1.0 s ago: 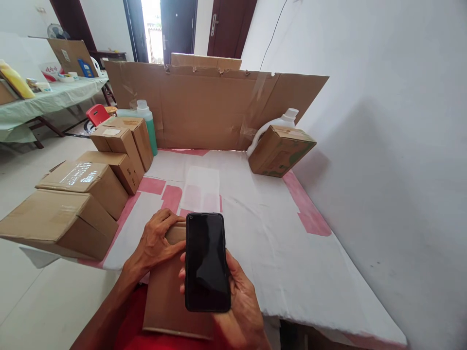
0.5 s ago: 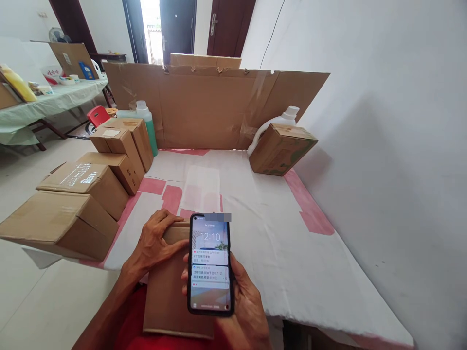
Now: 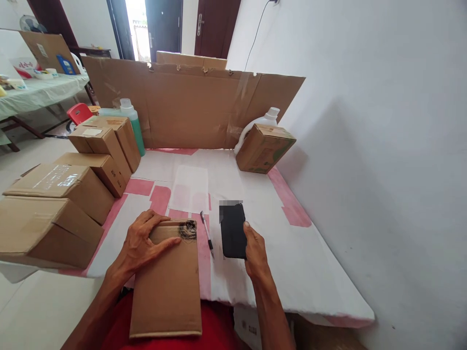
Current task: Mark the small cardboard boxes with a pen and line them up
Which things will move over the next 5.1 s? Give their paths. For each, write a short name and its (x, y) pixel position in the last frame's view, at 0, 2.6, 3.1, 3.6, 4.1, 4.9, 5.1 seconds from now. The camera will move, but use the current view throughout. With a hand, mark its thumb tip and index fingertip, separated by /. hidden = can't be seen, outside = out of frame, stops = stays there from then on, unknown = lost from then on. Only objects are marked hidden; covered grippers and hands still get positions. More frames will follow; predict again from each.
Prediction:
tall small cardboard box: (168, 280) (275, 162) stops
small cardboard box with torn corner: (45, 233) (45, 233) (45, 233) (50, 236) (149, 212) (172, 185) (175, 187)
left hand: (178, 236)/(172, 222) (211, 201)/(208, 193) (103, 235)/(92, 211) (8, 245)/(5, 241) (134, 269)/(122, 244) (162, 208)/(151, 185) (162, 207)/(151, 182)

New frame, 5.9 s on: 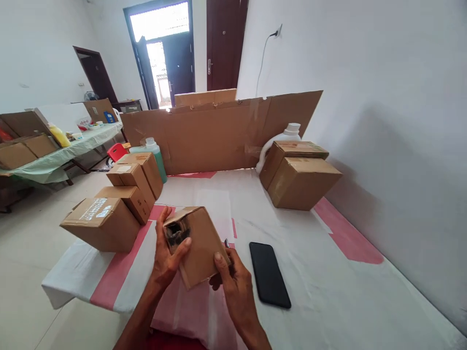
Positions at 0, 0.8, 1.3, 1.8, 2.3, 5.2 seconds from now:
black smartphone: (269, 274) (269, 274) (269, 274) (269, 274) (269, 274) (249, 289)
clear pen with black grip: (227, 244) (251, 248) (276, 252) (277, 255) hidden hidden
small cardboard box with torn corner: (197, 246) (214, 267) (214, 266) (214, 267) (207, 266) (198, 264)
left hand: (188, 236)/(168, 208) (207, 260)/(198, 226) (209, 258)/(200, 224) (209, 262)/(200, 227) (201, 252)/(191, 223) (200, 255)/(191, 224)

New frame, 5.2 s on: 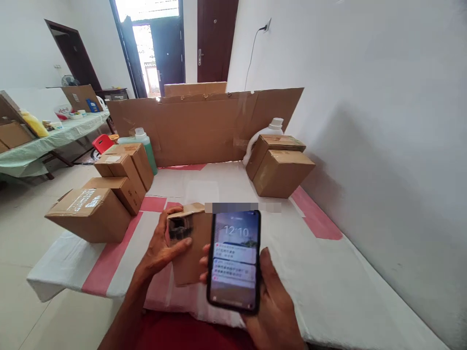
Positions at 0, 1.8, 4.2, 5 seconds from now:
black smartphone: (234, 259) (252, 254) stops
small cardboard box with torn corner: (190, 245) (173, 221) (296, 189) (296, 189)
small cardboard box with shiny tape: (89, 215) (89, 215) (171, 233) (183, 200)
left hand: (191, 236)/(182, 210) (152, 228)/(146, 203) (127, 254)/(147, 242) (167, 198)/(166, 186)
right hand: (257, 243)/(217, 241) (205, 222)/(196, 214) (170, 269)/(157, 244) unknown

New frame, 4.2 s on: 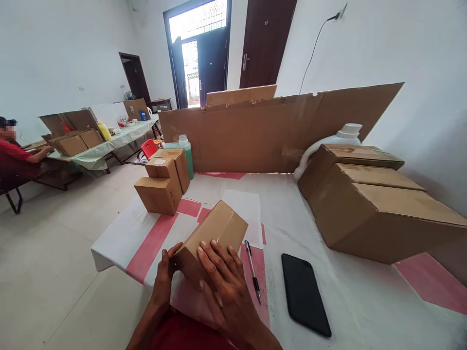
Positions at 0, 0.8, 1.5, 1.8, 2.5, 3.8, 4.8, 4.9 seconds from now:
black smartphone: (305, 294) (305, 294) (305, 294) (305, 294) (305, 294) (305, 294) (296, 282) (295, 283)
clear pen with black grip: (252, 271) (252, 271) (252, 271) (252, 271) (348, 283) (437, 310) (263, 276) (263, 276)
small cardboard box with shiny tape: (212, 241) (227, 209) (230, 267) (231, 276) (234, 274) (240, 277) (239, 287) (236, 285)
left hand: (166, 250)/(182, 243) (209, 204)/(206, 192) (232, 236)/(225, 225) (228, 242)/(228, 236) (226, 223)/(234, 233) (232, 229)/(233, 245) (232, 234)/(237, 244) (230, 234)/(235, 244)

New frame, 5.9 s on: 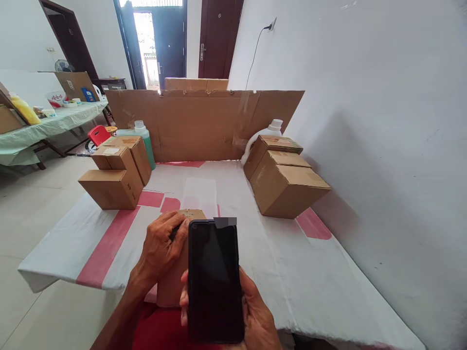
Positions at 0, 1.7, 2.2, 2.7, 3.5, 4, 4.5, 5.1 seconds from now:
black smartphone: (215, 281) (245, 248) (249, 251) stops
small cardboard box with shiny tape: (175, 264) (182, 218) (184, 240) (167, 236) (334, 230) (330, 213) (309, 216) (309, 216)
flat small cardboard box with printed text: (110, 189) (110, 189) (110, 189) (110, 189) (110, 189) (110, 189) (110, 189) (155, 201)
left hand: (186, 220)/(192, 234) (172, 172)/(180, 176) (153, 234)/(161, 230) (130, 238)/(137, 221) (310, 251)/(287, 211) (308, 250)/(282, 206) (92, 182)/(84, 180) (138, 216)/(141, 213)
right hand: (236, 259)/(194, 274) (244, 239)/(244, 239) (203, 247)/(210, 228) (190, 248)/(192, 228) (350, 247)/(334, 236) unknown

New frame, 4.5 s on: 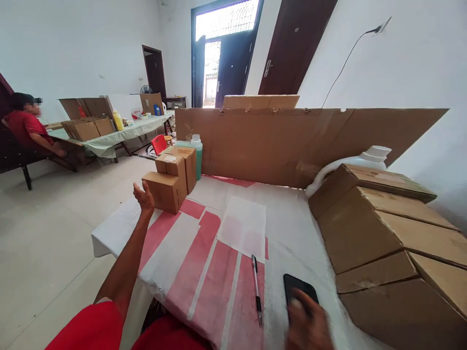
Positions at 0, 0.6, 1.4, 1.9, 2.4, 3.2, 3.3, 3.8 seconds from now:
clear pen with black grip: (256, 289) (256, 289) (256, 289) (256, 289) (256, 289) (284, 309) (285, 312) (277, 247)
flat small cardboard box with printed text: (163, 192) (199, 212) (239, 236) (224, 244) (217, 292) (240, 330) (238, 330) (225, 315)
left hand: (151, 180)/(145, 176) (180, 221)/(182, 218) (207, 236)/(212, 213) (206, 216)/(206, 201) (204, 264)/(197, 234) (227, 310)/(214, 248) (226, 311)/(213, 248) (210, 285)/(197, 244)
right hand: (294, 299)/(293, 290) (209, 237)/(215, 223) (264, 248)/(254, 243) (248, 240)/(236, 234) (260, 289)/(269, 310) (244, 289)/(241, 291) (244, 294)/(242, 301) (274, 267)/(277, 276)

